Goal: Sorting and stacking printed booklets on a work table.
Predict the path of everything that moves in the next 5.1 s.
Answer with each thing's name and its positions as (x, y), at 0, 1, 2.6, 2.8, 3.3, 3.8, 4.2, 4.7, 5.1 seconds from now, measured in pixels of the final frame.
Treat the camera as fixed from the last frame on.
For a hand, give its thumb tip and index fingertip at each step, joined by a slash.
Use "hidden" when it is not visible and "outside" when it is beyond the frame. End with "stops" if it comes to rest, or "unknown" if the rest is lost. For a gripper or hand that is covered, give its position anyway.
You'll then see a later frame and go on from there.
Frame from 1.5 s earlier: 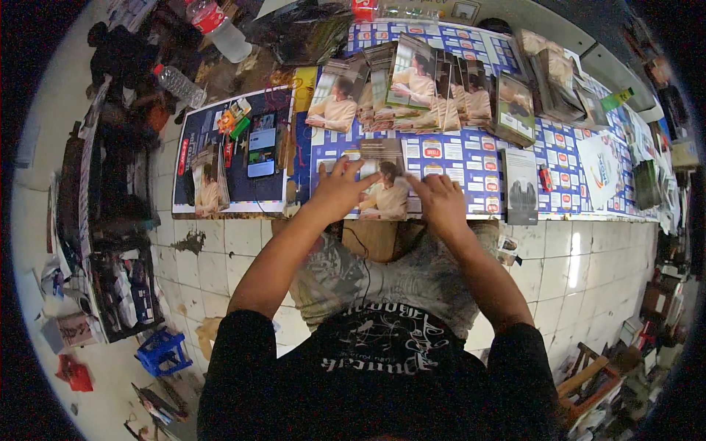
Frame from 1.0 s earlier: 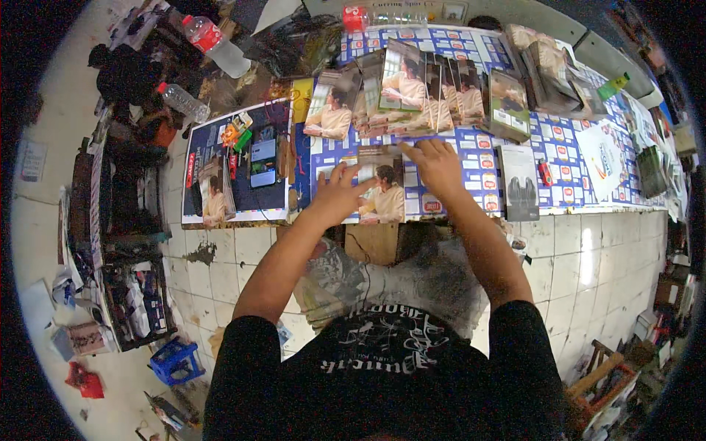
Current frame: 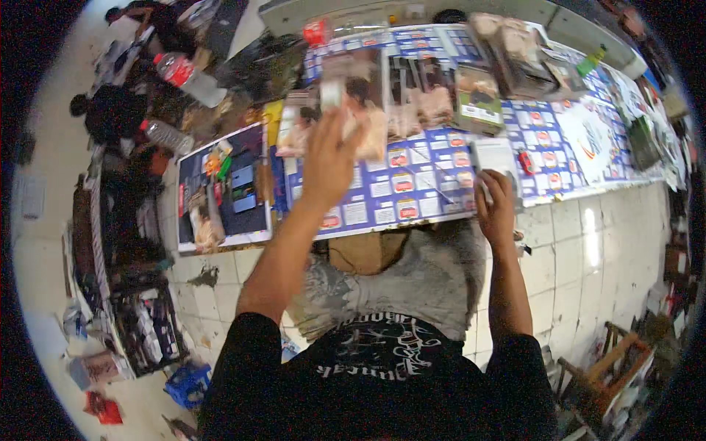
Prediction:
booklet with portrait cover: (353, 105) (330, 91) stops
booklet with portrait cover: (495, 173) (393, 197) (365, 195) (364, 194) (360, 195) (347, 197) (342, 197) stops
left hand: (346, 147)/(361, 121) (372, 210)/(378, 196) (340, 196)/(321, 177) (347, 201)/(358, 181) (365, 209)/(363, 185) (329, 205)/(324, 187) (328, 208)/(324, 186) (333, 226)/(324, 185) (333, 228)/(323, 184)
right hand: (475, 185)/(479, 168) (422, 203)/(426, 189) (399, 188)/(403, 180) (397, 189)/(399, 180) (383, 186)/(383, 176) (356, 205)/(355, 178) (342, 213)/(340, 180) stops

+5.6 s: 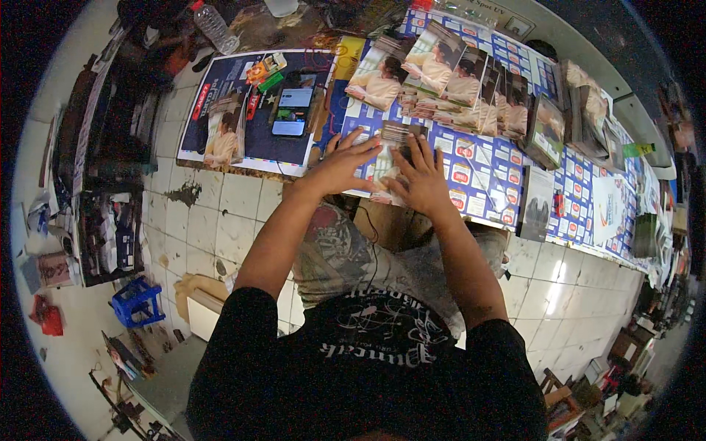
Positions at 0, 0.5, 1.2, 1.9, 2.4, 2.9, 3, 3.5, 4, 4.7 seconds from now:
booklet with portrait cover: (396, 163) (395, 163) (398, 163) (397, 165) (396, 161) (435, 65) stops
booklet with portrait cover: (537, 204) (537, 204) (537, 204) (537, 204) (537, 204) (529, 199) (528, 200) (531, 207) (446, 184) (414, 164)
small clear creasing tool: (480, 155) (480, 155) (457, 173) (443, 168) (485, 171) hidden hidden hidden hidden hidden
left hand: (369, 188)/(380, 144) (372, 189)/(379, 144) (374, 194)/(404, 151) (370, 194)/(404, 150) (384, 212)/(409, 168) (430, 104)/(443, 73) (431, 113)/(442, 82) (419, 183)/(428, 158) (415, 170)/(425, 168) (391, 168)/(416, 153)
right hand: (386, 179)/(395, 147) (387, 178)/(395, 146) (438, 182)/(442, 156) (442, 178)/(429, 160) (472, 183)/(480, 162) (534, 209)/(552, 211) (528, 213)/(546, 215) (538, 222)/(538, 223) (470, 199)/(470, 194) (444, 176)/(445, 170)

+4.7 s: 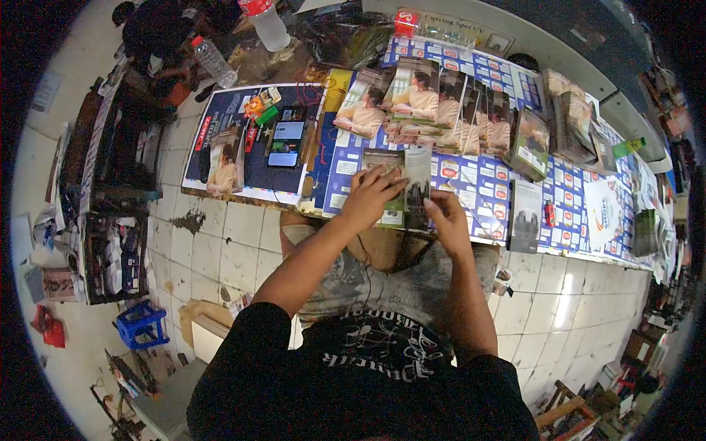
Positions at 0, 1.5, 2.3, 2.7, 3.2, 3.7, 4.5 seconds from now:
booklet with portrait cover: (402, 189) (380, 186) stops
small clear creasing tool: hidden hidden hidden (465, 192) (433, 195) (437, 153) (454, 192)
left hand: (381, 194)/(404, 178) (364, 210)/(364, 166) (363, 210)/(365, 164) (362, 210)/(371, 166) (359, 210)/(390, 173) (359, 211)/(388, 174) (361, 213)/(382, 168)
right hand: (430, 198)/(432, 192) (373, 203)/(381, 171) (374, 202)/(381, 171) (455, 197)/(470, 178) (425, 205)/(422, 182) (427, 162)/(423, 142) (449, 205)/(445, 187)

